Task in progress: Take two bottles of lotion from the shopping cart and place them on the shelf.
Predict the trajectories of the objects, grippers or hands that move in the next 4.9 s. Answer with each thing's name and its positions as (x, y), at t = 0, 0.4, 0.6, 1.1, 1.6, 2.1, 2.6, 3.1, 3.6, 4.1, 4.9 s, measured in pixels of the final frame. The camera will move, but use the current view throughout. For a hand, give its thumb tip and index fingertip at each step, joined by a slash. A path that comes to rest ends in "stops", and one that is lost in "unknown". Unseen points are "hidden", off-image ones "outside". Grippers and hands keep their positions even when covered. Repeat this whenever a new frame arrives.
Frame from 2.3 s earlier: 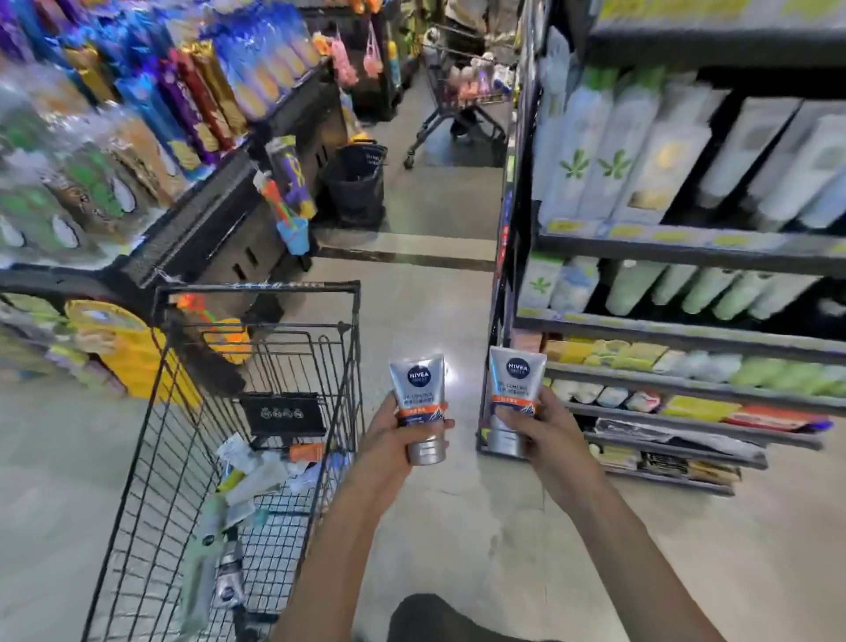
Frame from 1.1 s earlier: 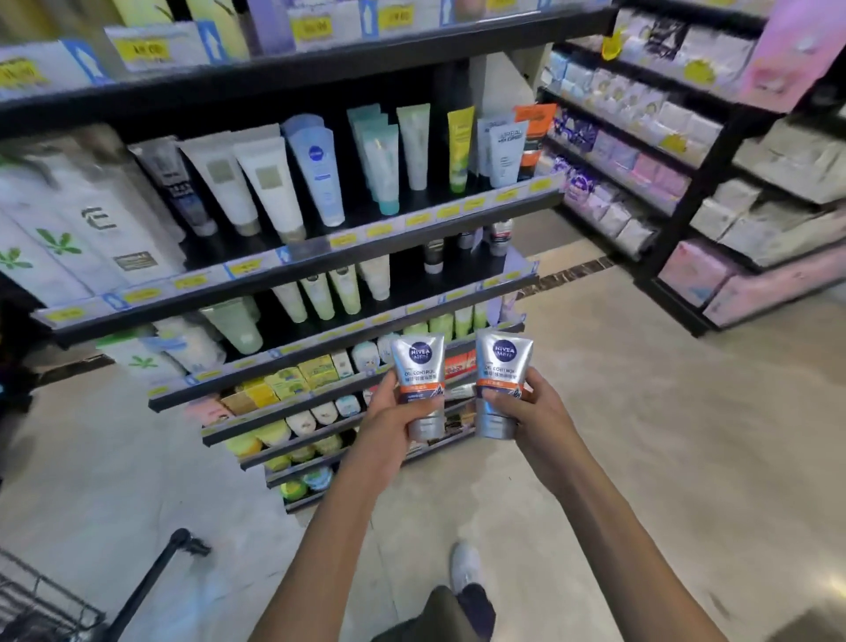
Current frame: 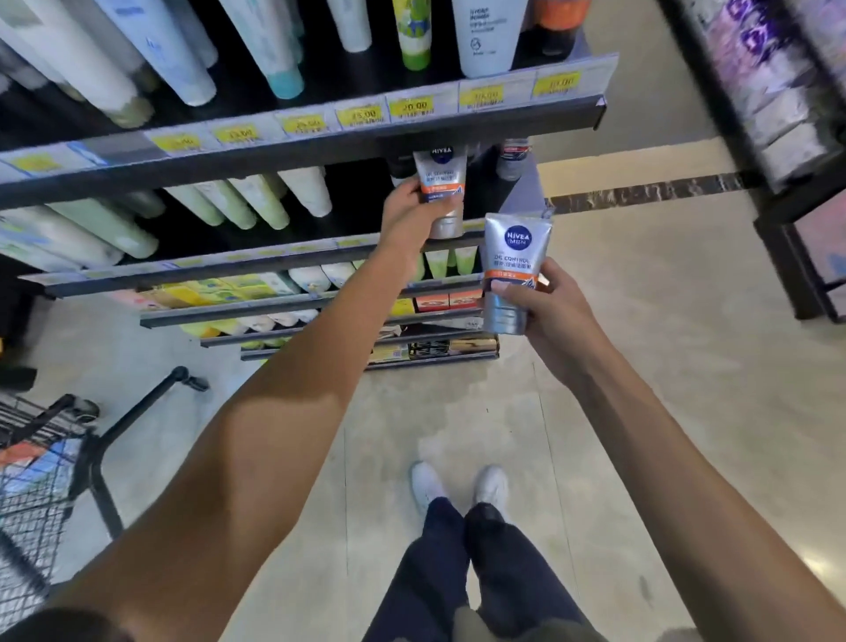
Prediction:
silver Nivea Men tube with orange band: (443, 188) (457, 174) (465, 172) (468, 162) (457, 165) (457, 165) (457, 165) (457, 165) hidden hidden hidden
silver Nivea Men tube with orange band: (512, 273) (507, 297) (506, 307) (508, 333) (504, 261) (477, 174) (470, 175) (470, 183) (466, 186) (466, 186) hidden
left hand: (458, 211)/(443, 193) (467, 181)/(443, 159) (475, 191)/(450, 166) (478, 175)/(449, 151) (443, 190)/(427, 179) (428, 239)/(410, 221) (428, 240)/(410, 221) (426, 242)/(411, 223) (376, 304)/(351, 267) (176, 575)/(130, 569) outside
right hand: (493, 293)/(506, 263) (490, 315)/(499, 289) (489, 327)/(497, 296) (490, 350)/(502, 318) (486, 284)/(499, 251) (462, 195)/(479, 160) (454, 205)/(474, 168) (457, 209)/(477, 171) (455, 304)/(461, 285) (252, 503)/(228, 462) outside

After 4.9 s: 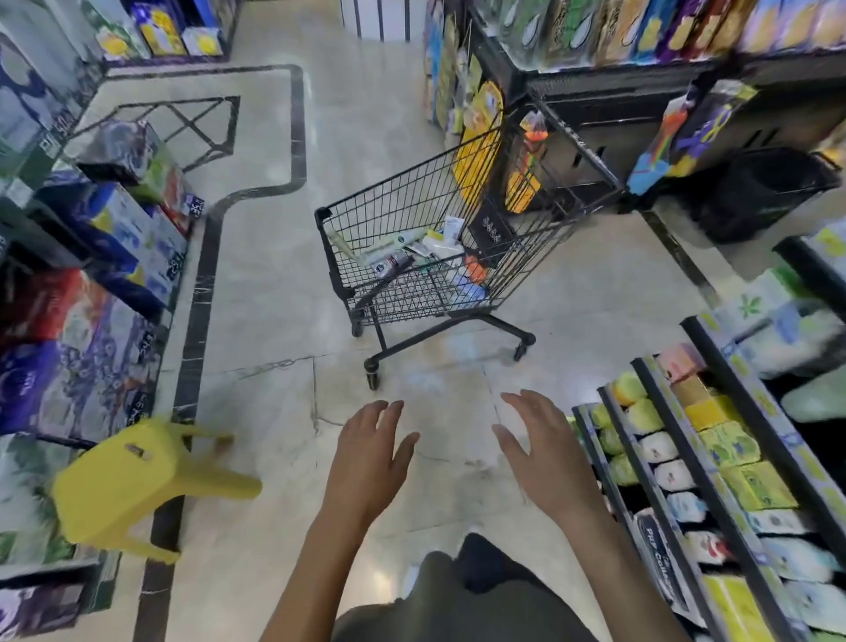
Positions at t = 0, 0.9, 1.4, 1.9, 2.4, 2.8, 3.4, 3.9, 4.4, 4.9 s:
blue-silver Nivea Men tube with red band: (389, 263) (389, 263) (389, 263) (389, 263) (387, 258) (390, 261) (405, 183) (424, 141) (495, 188) (597, 297)
white lotion tube: (443, 249) (443, 249) (443, 249) (443, 249) (440, 241) (445, 237) (454, 181) (475, 167) (538, 223) (629, 371)
left hand: (412, 431)/(397, 402) (419, 241)/(410, 236) (406, 222)/(397, 229) (391, 251)/(396, 268) (387, 255)/(394, 258) (392, 260)/(389, 267) (404, 175)/(402, 182) (418, 124)/(425, 139) (484, 206)/(505, 184) (579, 318)/(621, 297)
right hand: (501, 425)/(503, 395) (462, 208)/(463, 201) (439, 216)/(442, 215) (443, 244)/(448, 240) (442, 239)/(444, 237) (447, 228)/(448, 234) (450, 160)/(450, 170) (473, 150)/(473, 149) (517, 209)/(549, 211) (608, 347)/(651, 356)

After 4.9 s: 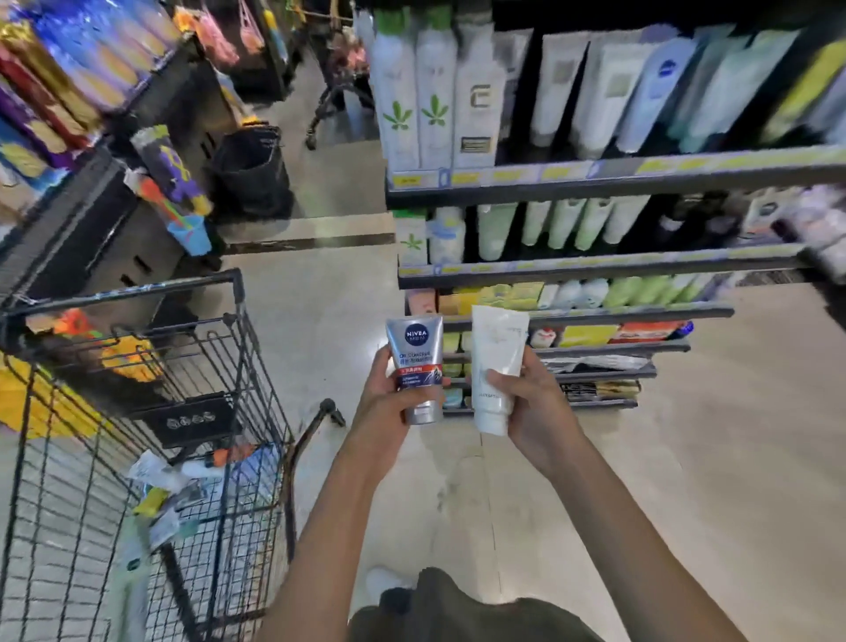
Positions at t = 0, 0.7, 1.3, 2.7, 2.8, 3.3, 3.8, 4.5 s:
blue-silver Nivea Men tube with red band: (418, 368) (682, 352) (773, 274) (821, 208) (821, 207) (805, 214) stops
white lotion tube: (497, 368) (770, 381) outside outside outside outside outside outside
left hand: (442, 397)/(419, 345) (705, 387)/(669, 327) (788, 304)/(773, 273) (831, 223)/(807, 207) (829, 222)/(806, 207) (808, 233)/(786, 219) (803, 232)/(783, 224) (830, 246)/(804, 231)
right hand: (481, 382)/(485, 344) (783, 390)/(769, 351) outside outside outside outside outside outside

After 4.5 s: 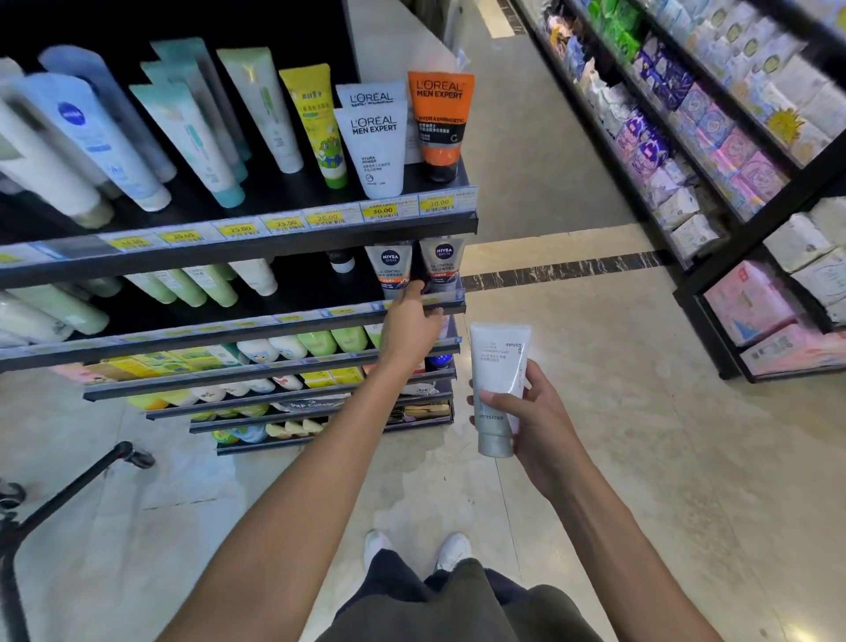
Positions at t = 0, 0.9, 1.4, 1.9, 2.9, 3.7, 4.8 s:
white lotion tube: (498, 388) (191, 441) (46, 439) (163, 339) (206, 290) (210, 290) (36, 353)
left hand: (436, 308)/(421, 285) (160, 399)/(156, 376) (91, 392)/(88, 363) (177, 347)/(164, 317) (179, 343)/(171, 324) (180, 345)/(171, 326) outside
right hand: (476, 400)/(493, 357) (259, 428)/(276, 374) (147, 423)/(175, 377) (206, 341)/(227, 316) (232, 300)/(244, 272) (239, 304)/(255, 275) outside

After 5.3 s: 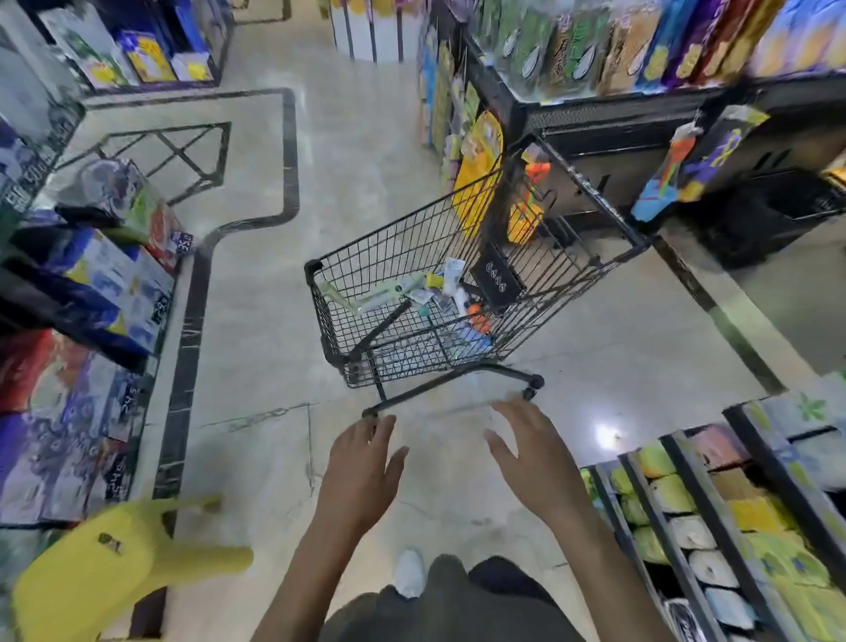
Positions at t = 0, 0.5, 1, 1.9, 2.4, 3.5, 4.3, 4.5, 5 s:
pale green tube with dark round logo: (377, 297) (377, 297) (377, 297) (377, 297) (372, 297) (409, 222) (527, 328) (571, 408) (724, 589)
pale green tube with dark round logo: (406, 285) (406, 285) (406, 285) (406, 285) (404, 283) (460, 220) (569, 387) (611, 500) outside
left hand: (401, 454)/(389, 427) (441, 316)/(429, 300) (425, 284)/(410, 278) (371, 285)/(376, 285) (376, 291)/(376, 295) (413, 214)/(408, 208) (523, 346)/(542, 325) (566, 431)/(590, 411) (725, 632)/(752, 606)
right hand: (491, 430)/(493, 404) (513, 335)/(510, 326) (461, 240)/(460, 237) (420, 280)/(405, 276) (417, 281)/(409, 274) (448, 223)/(457, 216) (557, 372)/(575, 377) (601, 477)/(619, 484) outside

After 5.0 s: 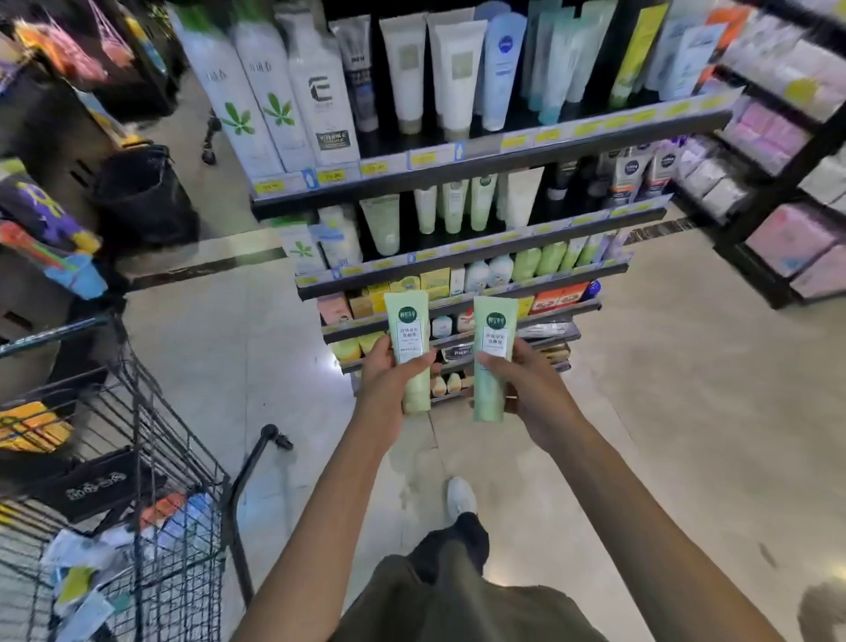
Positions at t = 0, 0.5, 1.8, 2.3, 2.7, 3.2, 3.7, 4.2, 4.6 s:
pale green tube with dark round logo: (410, 351) (440, 259) (437, 211) stops
pale green tube with dark round logo: (493, 357) (514, 265) (524, 232) (493, 218) (479, 205) (471, 207) (469, 209) (477, 200) (477, 200)
left hand: (433, 360)/(418, 337) (459, 268)/(442, 257) (447, 225)/(428, 218) (434, 247)/(420, 236) (426, 264)/(423, 253) (423, 265)/(423, 255) (420, 267)/(423, 253) (433, 282)/(414, 260) (395, 396)/(366, 395)
right hand: (478, 357)/(480, 344) (500, 267)/(500, 262) (512, 241)/(509, 237) (481, 232)/(484, 222) (466, 212)/(475, 202) (461, 217)/(470, 206) (467, 232)/(471, 215) (487, 262)/(481, 254) (442, 352)/(421, 340)

